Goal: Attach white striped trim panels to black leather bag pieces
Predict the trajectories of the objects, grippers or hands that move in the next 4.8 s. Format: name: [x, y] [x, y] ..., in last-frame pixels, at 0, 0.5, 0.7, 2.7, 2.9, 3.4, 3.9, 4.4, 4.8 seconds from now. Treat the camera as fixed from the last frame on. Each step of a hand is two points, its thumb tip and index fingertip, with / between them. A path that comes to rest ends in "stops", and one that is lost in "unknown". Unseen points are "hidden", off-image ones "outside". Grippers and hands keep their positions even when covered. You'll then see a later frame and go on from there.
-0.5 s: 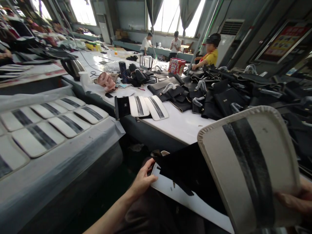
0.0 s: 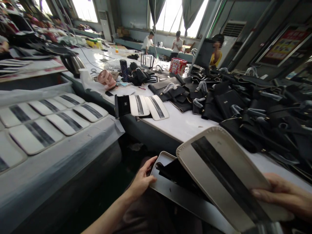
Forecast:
black leather bag body with cream rim: [180, 185] [172, 191] [175, 202] [192, 189] [192, 189] [193, 190] [194, 191] [193, 187] [192, 194]
white panel with dark stripe: [229, 181] [207, 184] [199, 186] [194, 181] [194, 181] [196, 183] [197, 184] [197, 181] [197, 187]
left hand: [155, 180]/[158, 157] [157, 180]/[158, 156] [156, 180]/[157, 155] [155, 160]/[164, 166] [153, 162]/[164, 171] [158, 161]/[164, 159] [160, 164]/[164, 159] [164, 162]/[168, 156] [159, 164]/[160, 157]

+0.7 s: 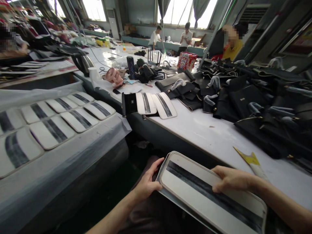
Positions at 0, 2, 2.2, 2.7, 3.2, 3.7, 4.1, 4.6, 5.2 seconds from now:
black leather bag body with cream rim: [183, 208] [203, 190] [203, 190] [205, 192] [207, 192] [207, 186] [207, 197] [208, 206] [209, 199]
white panel with dark stripe: [211, 194] [205, 189] [205, 188] [207, 191] [209, 192] [208, 188] [208, 194] [210, 198] [210, 196]
left hand: [163, 184]/[164, 156] [162, 162]/[171, 167] [159, 163]/[171, 173] [165, 163]/[172, 161] [167, 167]/[171, 161] [172, 165]/[176, 159] [166, 167]/[167, 158] [174, 176]/[180, 163] [220, 218]/[219, 207]
right hand: [216, 191]/[209, 185] [172, 183]/[170, 164] [172, 183]/[170, 164] [172, 184]/[169, 165] [172, 185]/[170, 165] [173, 183]/[175, 161] [174, 187]/[178, 162] [208, 170]/[199, 173] [283, 202]/[267, 200]

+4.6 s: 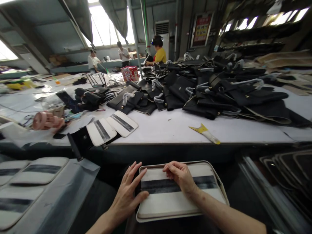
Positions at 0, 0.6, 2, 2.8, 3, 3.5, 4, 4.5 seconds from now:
black leather bag body with cream rim: [180, 195] [181, 187] [177, 187] [177, 196] [177, 200] [176, 198] [176, 206] [173, 201]
white panel with dark stripe: [179, 187] [182, 184] [176, 184] [174, 187] [174, 188] [174, 185] [171, 186] [171, 185]
left hand: [147, 191]/[148, 173] [193, 197]/[191, 187] [219, 201]/[219, 188] [209, 171]/[215, 172] [211, 168]/[211, 171] [207, 165]/[215, 171] [205, 166]/[214, 172] [180, 164]/[187, 156]
right hand: [168, 165]/[165, 171] [220, 151]/[214, 156] [223, 176]/[203, 176] [218, 183]/[215, 177] [217, 183]/[214, 176] [217, 183]/[213, 176] [216, 189]/[211, 185] [211, 176]/[218, 182]

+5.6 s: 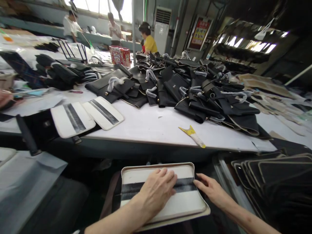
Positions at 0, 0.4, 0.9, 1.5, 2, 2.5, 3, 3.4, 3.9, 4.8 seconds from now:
black leather bag body with cream rim: [163, 200] [163, 195] [171, 176] [168, 187] [166, 189] [161, 188] [164, 196] [161, 196] [158, 198] [146, 205]
white panel with dark stripe: [160, 189] [161, 188] [171, 178] [178, 175] [176, 178] [167, 183] [163, 189] [162, 191] [160, 192] [151, 196]
left hand: [175, 190]/[178, 181] [180, 181]/[179, 178] [185, 172]/[186, 161] [180, 172]/[183, 162] [181, 173]/[184, 165] [181, 174]/[186, 167] [170, 171]/[177, 168] [162, 170]/[164, 171] [155, 175]/[158, 173] [136, 176]/[139, 172]
right hand: [194, 179]/[193, 175] [189, 154]/[189, 162] unknown

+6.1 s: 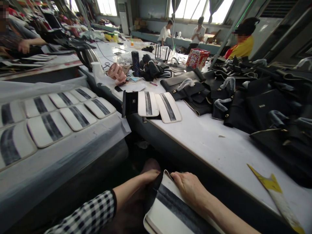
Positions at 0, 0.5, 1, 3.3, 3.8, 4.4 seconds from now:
black leather bag body with cream rim: [175, 213] [179, 217] [203, 231] outside outside outside
white panel with dark stripe: [183, 211] [185, 214] [206, 224] [205, 228] [206, 226] [203, 227]
right hand: [173, 174]/[174, 185] [174, 177]/[172, 184] [207, 198]/[197, 189] unknown

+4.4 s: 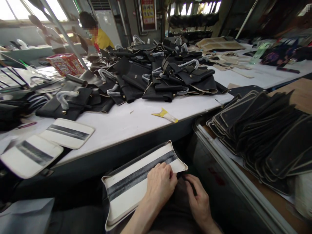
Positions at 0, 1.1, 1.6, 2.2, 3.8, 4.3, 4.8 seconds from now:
black leather bag body with cream rim: [145, 187] [144, 188] [144, 187] [143, 189] [140, 195] [143, 187] [141, 188]
white panel with dark stripe: [142, 175] [144, 174] [143, 174] [141, 174] [137, 182] [141, 177] [139, 175]
left hand: [171, 172]/[170, 178] [160, 184]/[161, 189] [149, 192]/[152, 196] [130, 206]/[132, 210] unknown
right hand: [187, 182]/[184, 177] [174, 191]/[170, 178] [164, 198]/[159, 185] [151, 211]/[144, 198] outside/[114, 225] [124, 231]/[115, 224] [139, 221]/[127, 211]

